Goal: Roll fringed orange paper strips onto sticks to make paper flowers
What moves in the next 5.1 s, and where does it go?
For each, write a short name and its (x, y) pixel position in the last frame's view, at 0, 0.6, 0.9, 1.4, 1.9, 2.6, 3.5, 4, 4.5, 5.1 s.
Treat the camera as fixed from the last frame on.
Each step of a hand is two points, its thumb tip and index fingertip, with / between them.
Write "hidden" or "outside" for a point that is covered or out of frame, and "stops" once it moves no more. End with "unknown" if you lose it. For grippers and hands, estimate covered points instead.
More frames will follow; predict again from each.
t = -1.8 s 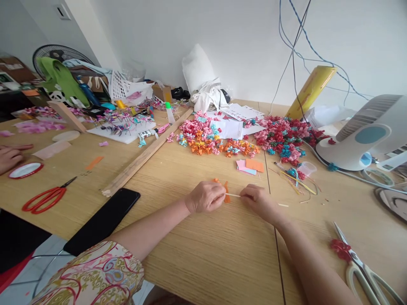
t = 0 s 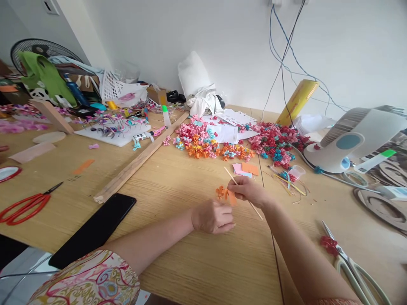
orange fringed paper strip: (226, 195) (232, 197) stops
thin wooden stick: (244, 193) (248, 203) (247, 201) (251, 194) (260, 204) (259, 204) (257, 204) stops
left hand: (232, 226)/(224, 223) (225, 201)/(232, 198) (225, 204)/(231, 202) (230, 206)/(232, 205) (230, 209)/(230, 205) (231, 213)/(230, 205) (235, 207)/(232, 204) (234, 205)/(232, 203) (234, 207)/(233, 203) (231, 207)/(230, 204)
right hand: (228, 188)/(231, 191) (230, 189)/(235, 193) (232, 193)/(234, 196) (239, 188)/(242, 194) (247, 204)/(241, 206) (241, 202)/(238, 204) (239, 202)/(236, 205) (239, 201)/(236, 203) (238, 201)/(235, 203) (236, 203)/(234, 204)

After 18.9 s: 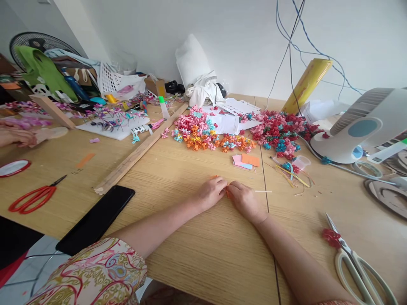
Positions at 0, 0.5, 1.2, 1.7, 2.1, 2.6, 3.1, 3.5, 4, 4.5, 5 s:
right hand: (230, 192)/(229, 195) (230, 191)/(227, 192) (231, 190)/(227, 191) (232, 189)/(227, 190) (233, 189)/(228, 190) (231, 191)/(228, 192) (229, 191)/(225, 190) (229, 192)/(225, 195) (229, 193)/(225, 197) (227, 193)/(225, 197) (226, 192)/(222, 190)

